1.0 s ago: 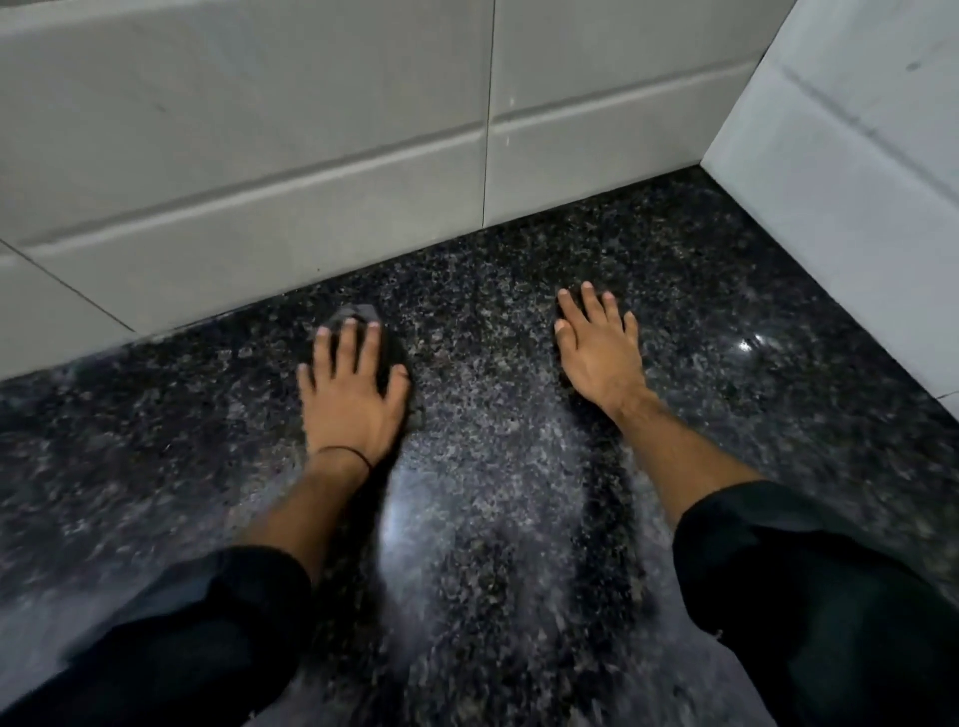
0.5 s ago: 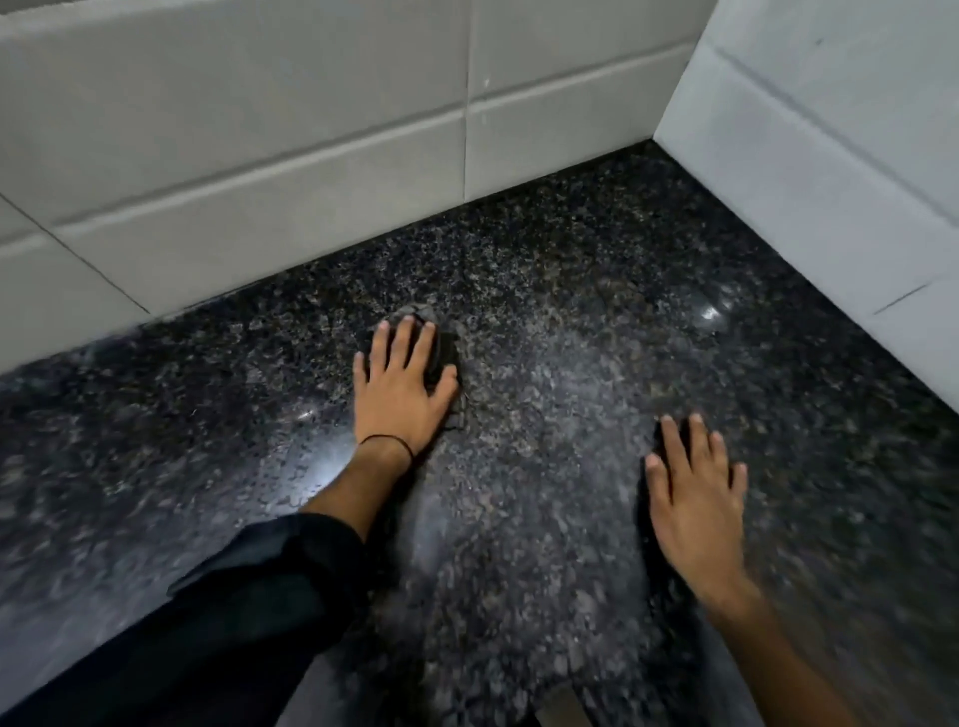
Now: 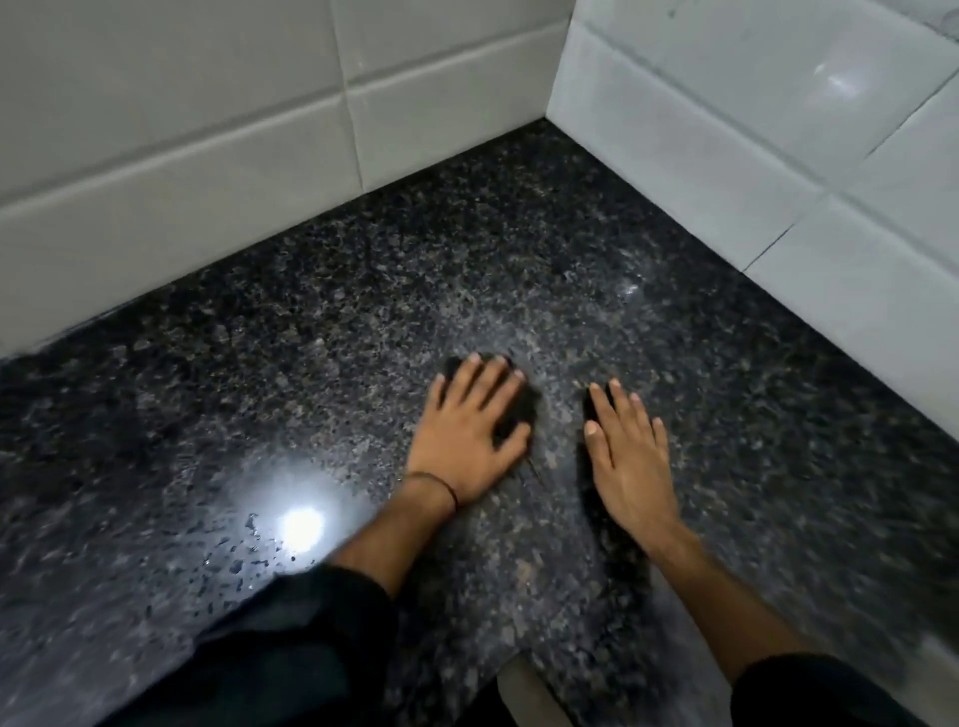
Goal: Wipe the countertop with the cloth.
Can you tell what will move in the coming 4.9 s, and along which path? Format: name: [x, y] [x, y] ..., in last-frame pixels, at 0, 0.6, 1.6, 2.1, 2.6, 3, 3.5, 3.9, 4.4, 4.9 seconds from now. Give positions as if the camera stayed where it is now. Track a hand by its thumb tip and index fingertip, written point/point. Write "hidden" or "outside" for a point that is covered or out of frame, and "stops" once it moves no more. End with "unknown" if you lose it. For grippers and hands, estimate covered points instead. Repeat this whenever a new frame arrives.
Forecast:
dark folded cloth: [494, 402] [630, 358] [722, 323] [647, 386] [521, 421] [597, 623] [559, 585] [595, 482] [789, 577] [879, 475]
left hand: [520, 429]/[514, 378] [651, 386]/[655, 344] [750, 355]/[751, 320] [676, 415]/[674, 367] [550, 451]/[538, 399] [617, 691]/[629, 613] [599, 629]/[584, 550] [628, 501]/[606, 444] [819, 472]/[808, 445] [730, 426]/[727, 386]
right hand: [595, 424]/[597, 386] [744, 385]/[763, 364] [751, 388]/[764, 363] [752, 390]/[764, 364] [742, 613]/[757, 566] [738, 619]/[756, 575] [741, 619]/[763, 574] [870, 663]/[884, 610] [861, 622]/[868, 563] [885, 468]/[903, 427]

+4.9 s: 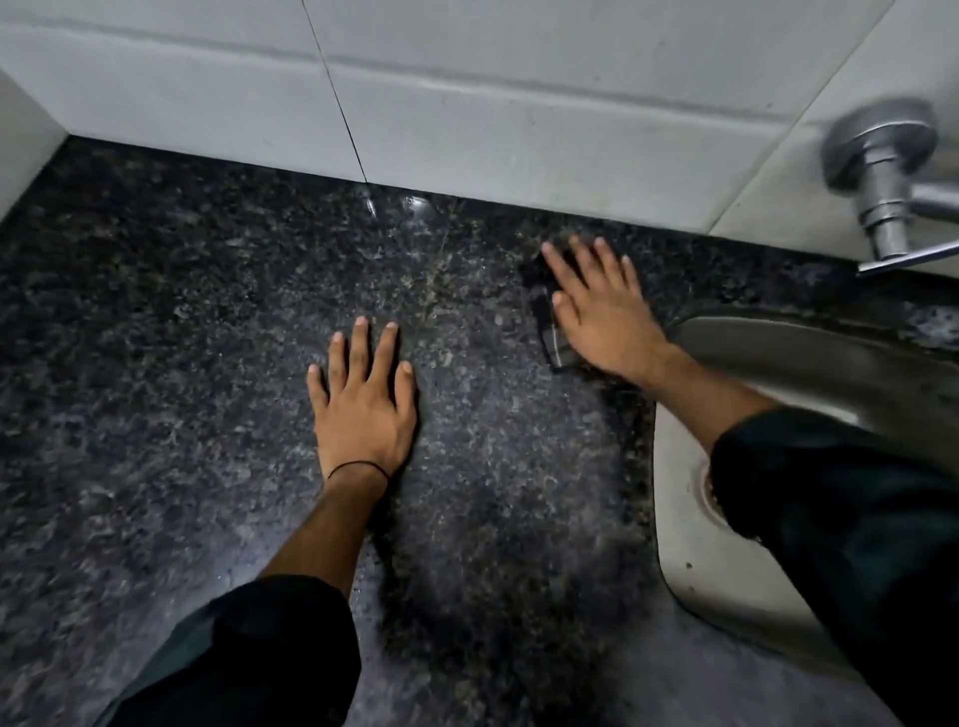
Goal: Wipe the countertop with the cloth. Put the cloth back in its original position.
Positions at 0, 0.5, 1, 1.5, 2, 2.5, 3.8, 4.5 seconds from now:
dark folded cloth: [562, 307] [503, 315] [497, 437] [534, 452] [585, 450] [651, 624] outside outside
left hand: [401, 366]/[383, 324] [379, 367]/[361, 327] [376, 367]/[362, 328] [379, 377]/[372, 332] [421, 628]/[414, 557] [421, 634]/[409, 565] outside outside
right hand: [560, 299]/[556, 250] [476, 331]/[454, 287] [507, 481]/[465, 435] [523, 499]/[515, 428] [553, 480]/[565, 415] [625, 643]/[661, 569] outside outside

